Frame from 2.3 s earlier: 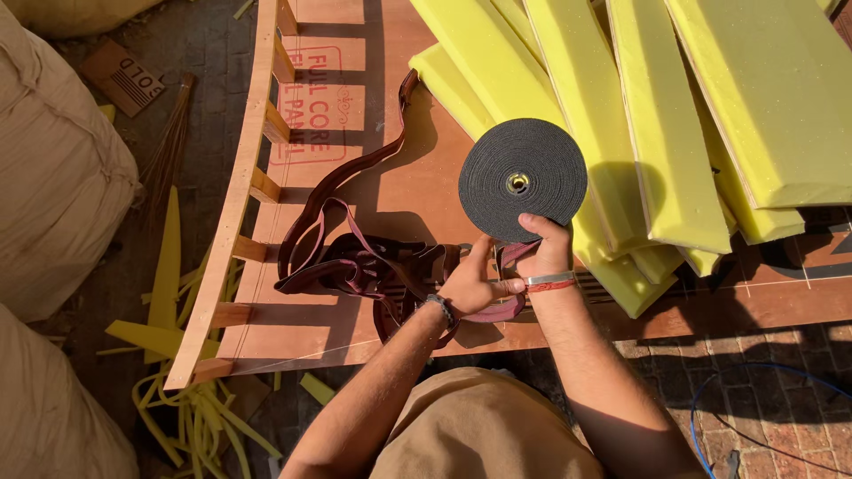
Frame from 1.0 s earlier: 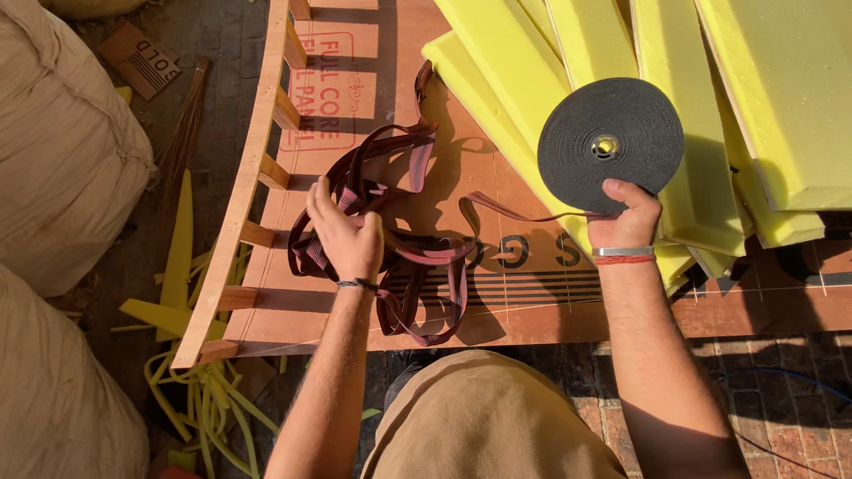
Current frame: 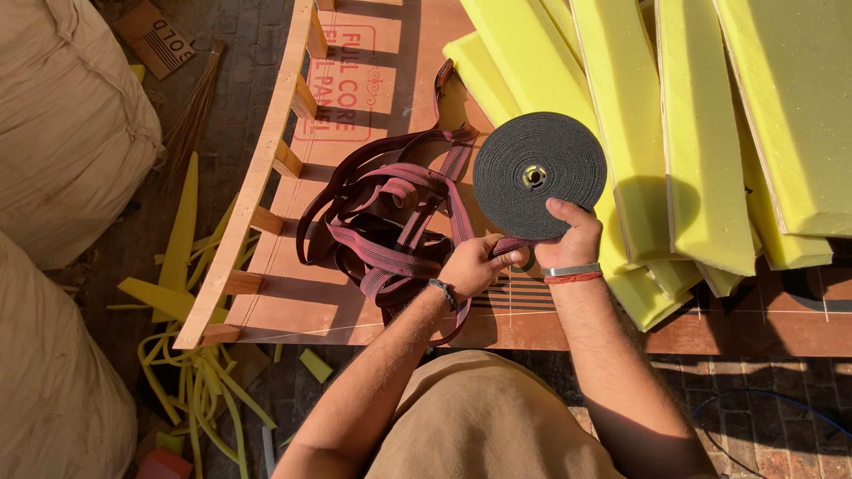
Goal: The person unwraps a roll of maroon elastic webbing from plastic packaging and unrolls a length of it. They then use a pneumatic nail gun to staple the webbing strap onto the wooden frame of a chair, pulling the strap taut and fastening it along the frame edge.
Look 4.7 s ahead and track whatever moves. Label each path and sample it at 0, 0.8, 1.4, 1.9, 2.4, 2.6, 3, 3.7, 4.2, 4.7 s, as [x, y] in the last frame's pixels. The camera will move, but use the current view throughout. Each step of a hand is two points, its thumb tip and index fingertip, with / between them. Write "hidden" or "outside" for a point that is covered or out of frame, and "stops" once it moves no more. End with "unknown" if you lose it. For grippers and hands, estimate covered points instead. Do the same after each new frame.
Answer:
roll of maroon elastic webbing: [538, 177] [557, 181] [555, 181] [608, 163] [589, 169] [585, 176] [492, 207] [445, 227] [513, 193] [620, 159]
loose maroon webbing strap: [393, 233] [384, 229] [375, 230] [388, 228] [378, 222] [386, 218] [366, 221] [362, 217] [379, 236] [377, 233]
left hand: [519, 257]/[506, 242] [500, 240]/[505, 255] [540, 272]/[515, 225] [353, 213]/[306, 178] [474, 262]/[471, 277] [478, 270]/[478, 239] [474, 235]/[485, 204] [447, 252]/[446, 194] [502, 265]/[465, 214] [292, 221]/[265, 223]
right hand: [557, 205]/[557, 171] [575, 205]/[580, 176] [572, 208]/[577, 171] [638, 191]/[634, 159] [612, 203]/[615, 162] [615, 207]/[608, 166] [586, 224]/[558, 196] [562, 238]/[572, 185] [523, 207]/[527, 184] [647, 178]/[645, 154]

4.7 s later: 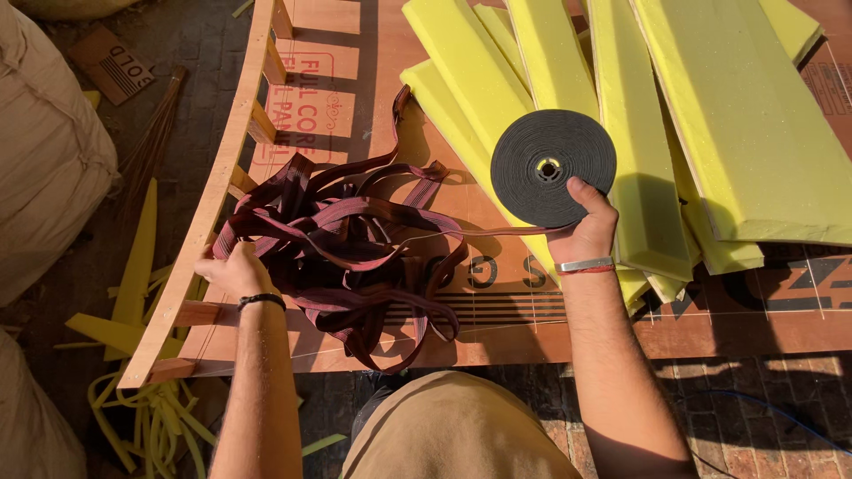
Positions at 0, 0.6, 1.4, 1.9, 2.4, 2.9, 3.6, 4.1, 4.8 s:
roll of maroon elastic webbing: [552, 168] [553, 179] [529, 186] [460, 220] [412, 248] [439, 239] [504, 225] [507, 236] [511, 237]
loose maroon webbing strap: [333, 246] [345, 248] [333, 239] [321, 238] [313, 235] [305, 228] [355, 230] [342, 246] [330, 266]
left hand: [242, 237]/[214, 240] [337, 211]/[342, 223] [477, 289]/[470, 274] [445, 244]/[461, 221] [422, 273]/[412, 219] [433, 262]/[439, 210] [339, 315]/[341, 294] outside outside
right hand: [576, 184]/[575, 163] [578, 196]/[578, 164] [555, 203]/[564, 165] [497, 247]/[482, 199] [624, 190]/[616, 197] [429, 271]/[439, 210] [508, 233]/[502, 230] [503, 242]/[502, 239] [384, 278]/[411, 243]

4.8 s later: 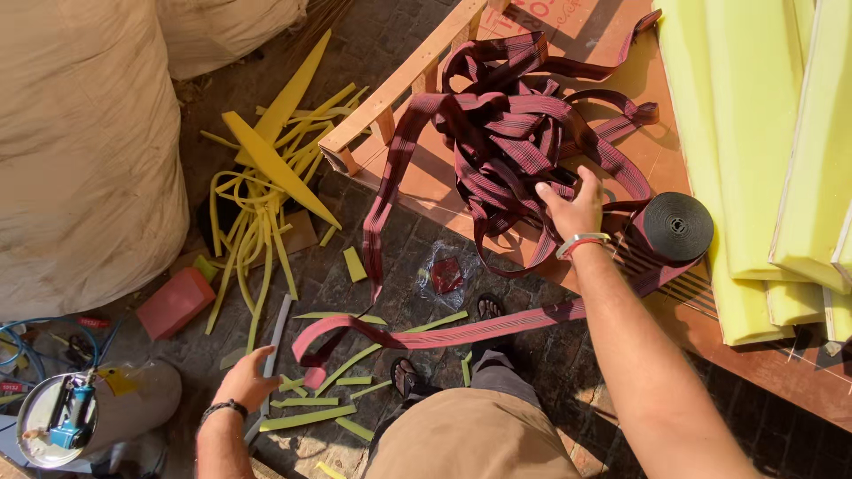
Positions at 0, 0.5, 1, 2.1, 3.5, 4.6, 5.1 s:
loose maroon webbing strap: [513, 146] [479, 149] [461, 163] [452, 81] hidden [405, 306] [405, 306]
blue pneumatic staple gun: [72, 412] [72, 412] [72, 412] [72, 412] [72, 412] hidden [147, 379]
left hand: [284, 374]/[271, 339] [460, 213]/[413, 185] [315, 313]/[294, 314] [409, 153]/[391, 146] outside/[19, 436] outside [175, 301]/[195, 308]
right hand: [547, 188]/[588, 169] [457, 252]/[443, 244] [514, 111]/[522, 66] unknown

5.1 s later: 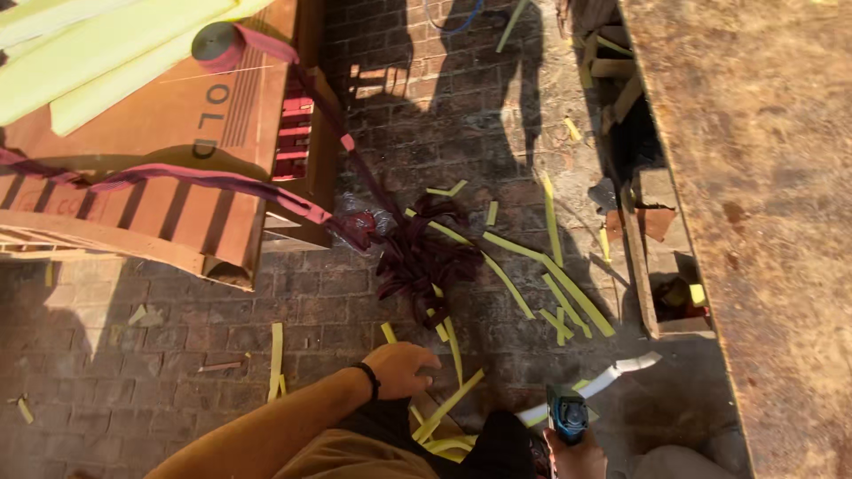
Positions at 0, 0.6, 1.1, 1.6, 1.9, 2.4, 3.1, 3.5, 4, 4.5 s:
loose maroon webbing strap: [419, 259] [419, 259] [419, 259] [253, 222] [265, 192] [291, 161] [291, 161] [291, 161] [291, 161] [450, 227]
blue pneumatic staple gun: [567, 415] [385, 262] [337, 205] [301, 260] [260, 357] [158, 475] [40, 333] [51, 308] [79, 384] [131, 473]
left hand: [428, 380]/[435, 366] [243, 274]/[256, 262] [119, 181]/[123, 180] [112, 162]/[122, 167] [141, 152]/[141, 150] [133, 234]/[175, 224] [98, 324]/[104, 325] [25, 217]/[43, 205] [141, 179]/[145, 147] [198, 282]/[227, 260]
right hand: [543, 425]/[564, 429] [364, 269]/[374, 283] [318, 214]/[329, 218] [280, 269]/[293, 271] [247, 349]/[254, 355] outside/[177, 447] outside/[28, 315] [34, 318]/[42, 292] [67, 385]/[84, 376] [125, 460]/[132, 460]

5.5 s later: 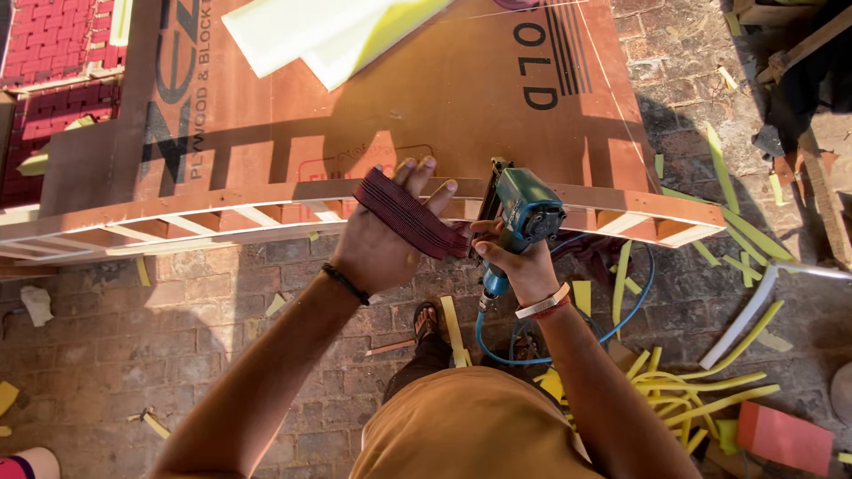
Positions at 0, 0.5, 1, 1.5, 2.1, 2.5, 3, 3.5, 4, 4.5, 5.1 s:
loose maroon webbing strap: [410, 216] [461, 180] [492, 177] [494, 199] [537, 299] [544, 340] [545, 354] [545, 355] [533, 346] [536, 291] [479, 263]
blue pneumatic staple gun: [516, 220] [503, 229] [659, 264] [744, 197] [681, 189] [737, 233] [709, 229] [705, 233] [705, 233] [739, 204] [557, 237]
left hand: [427, 232]/[445, 186] [443, 149]/[455, 104] [441, 83]/[437, 41] [480, 85]/[476, 65] [648, 225]/[639, 218] [609, 275]/[618, 279] [614, 285]/[624, 289] [616, 284]/[624, 288] [615, 279]/[619, 281] [589, 226]/[567, 222] [436, 213]/[433, 220]
right hand: [481, 250]/[492, 230] [454, 248]/[478, 223] [596, 281]/[621, 264] [712, 228]/[711, 213] [671, 214]/[672, 203] [723, 236]/[743, 245] [697, 240]/[732, 234] [694, 243]/[729, 239] [702, 242]/[716, 245] [724, 208]/[725, 215] [535, 244]/[545, 245]

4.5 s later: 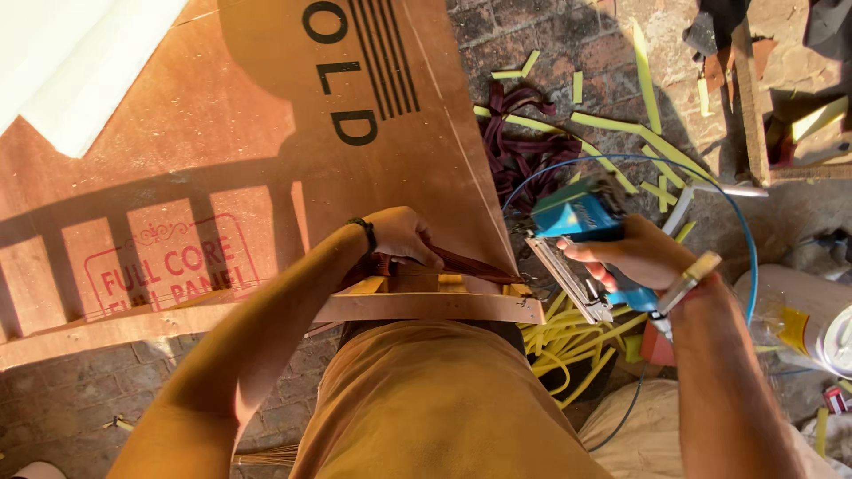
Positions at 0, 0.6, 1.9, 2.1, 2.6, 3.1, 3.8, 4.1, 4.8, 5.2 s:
loose maroon webbing strap: [446, 261] [275, 281] outside outside outside outside outside stops
blue pneumatic staple gun: [586, 246] [371, 337] outside outside outside outside outside outside outside outside
left hand: [438, 269]/[421, 256] [248, 299]/[257, 293] outside outside outside outside outside outside outside outside
right hand: [568, 254]/[572, 257] [350, 345]/[363, 343] outside outside outside/[3, 367] outside outside outside outside outside

